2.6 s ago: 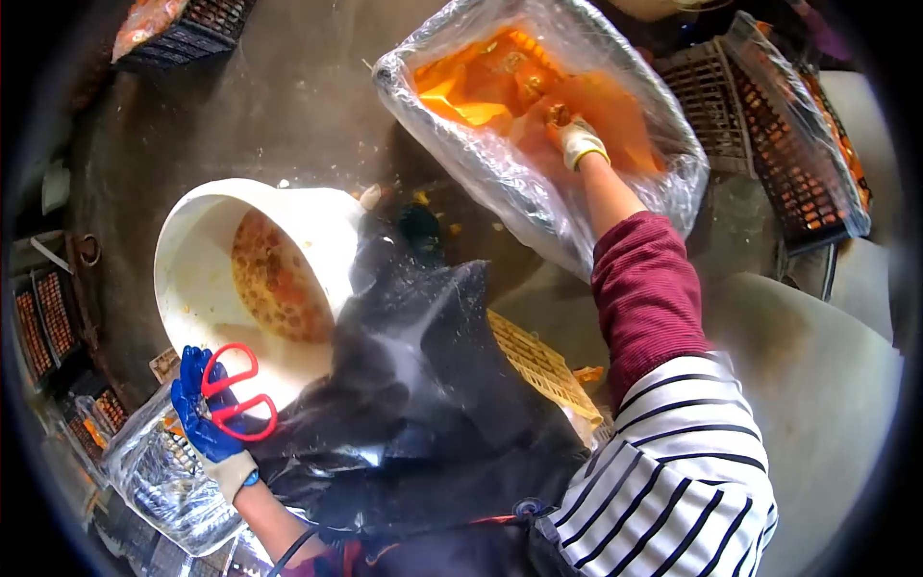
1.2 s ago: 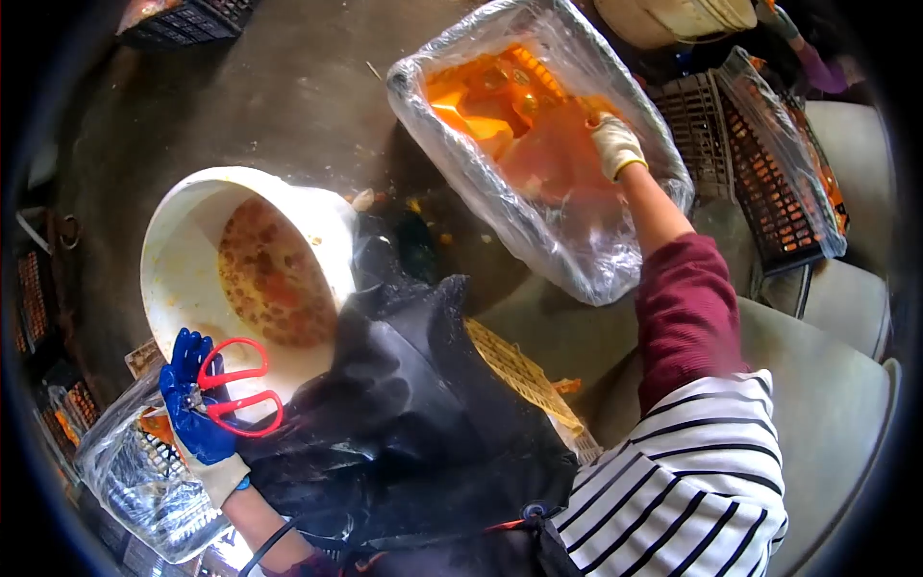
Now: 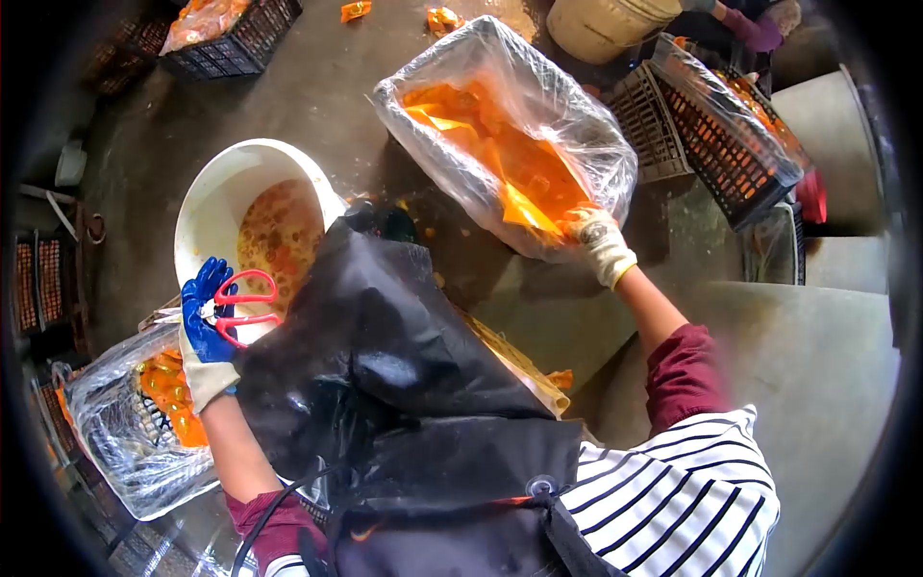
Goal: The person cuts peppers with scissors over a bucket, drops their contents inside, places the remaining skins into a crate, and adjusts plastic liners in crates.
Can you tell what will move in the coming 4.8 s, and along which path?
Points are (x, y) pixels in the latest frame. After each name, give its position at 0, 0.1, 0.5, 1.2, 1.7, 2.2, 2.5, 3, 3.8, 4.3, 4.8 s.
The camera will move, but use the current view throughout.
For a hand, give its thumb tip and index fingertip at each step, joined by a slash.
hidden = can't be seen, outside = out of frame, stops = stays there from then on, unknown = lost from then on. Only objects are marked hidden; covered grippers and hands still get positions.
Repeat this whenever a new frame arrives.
red-handled scissors: (231, 307) (230, 308) (226, 310) (193, 314) (184, 337) (182, 320) (487, 153) (527, 175) (524, 172) (546, 167) (441, 107)
left hand: (190, 285)/(210, 263) (191, 286)/(209, 264) (189, 289)/(208, 266) (155, 295)/(170, 265) (135, 300)/(155, 251) (151, 277)/(148, 228) (173, 350)/(164, 313) (197, 346)/(193, 323) (191, 325)/(196, 308) (195, 345)/(187, 325) (171, 455)/(168, 440)
right hand: (565, 239)/(565, 229) (555, 241)/(557, 228) (508, 256)/(508, 221) (492, 246)/(487, 241) (203, 329)/(189, 302) (177, 274)/(175, 287) (455, 135)/(451, 119) (532, 176)/(544, 176) (533, 174)/(536, 172) (548, 166)/(556, 169) (424, 106)/(414, 97)

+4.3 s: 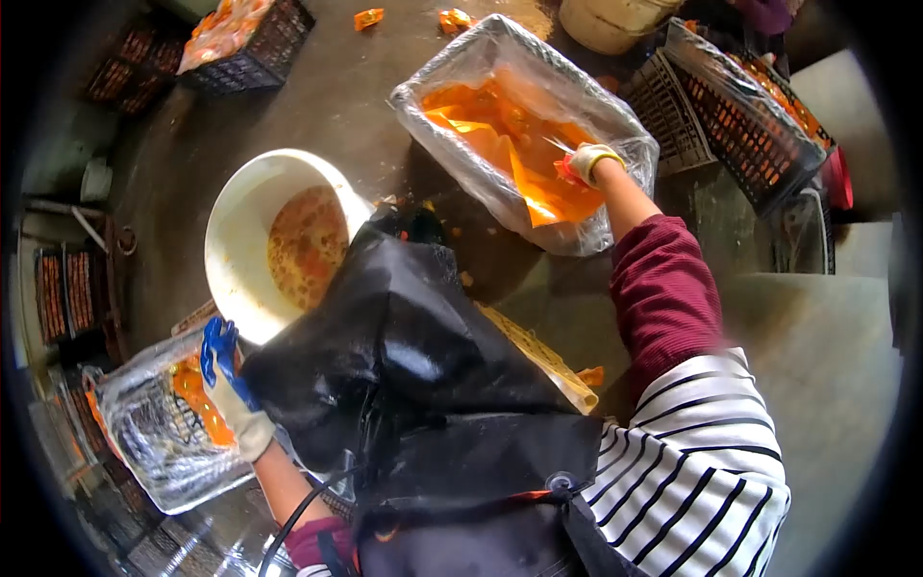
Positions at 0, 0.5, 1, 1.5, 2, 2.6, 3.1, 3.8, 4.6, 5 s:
red-handled scissors: (568, 162) (455, 108) (317, 200) (297, 235) (289, 234) (283, 241) (280, 245) (281, 256) (265, 264) (267, 261)
orange pepper: hidden hidden hidden hidden (215, 407) (182, 365) (206, 278) (179, 302) (201, 253) (204, 256)
left hand: (226, 345)/(218, 326) (200, 450)/(198, 436) (232, 378)/(215, 372) (244, 351)/(237, 348) (204, 417)/(204, 397) (166, 373)/(168, 354) (209, 274)/(194, 267) (162, 303)/(169, 285) (178, 266)/(195, 249) (189, 261)/(197, 244)
right hand: (569, 161)/(579, 164) (437, 108)/(428, 99) (302, 208)/(295, 195) (291, 252)/(283, 234) (282, 239)/(285, 235) (281, 240)/(274, 239) (275, 243)/(270, 235) (277, 268)/(275, 247) (254, 284)/(258, 274) (255, 278)/(266, 271)

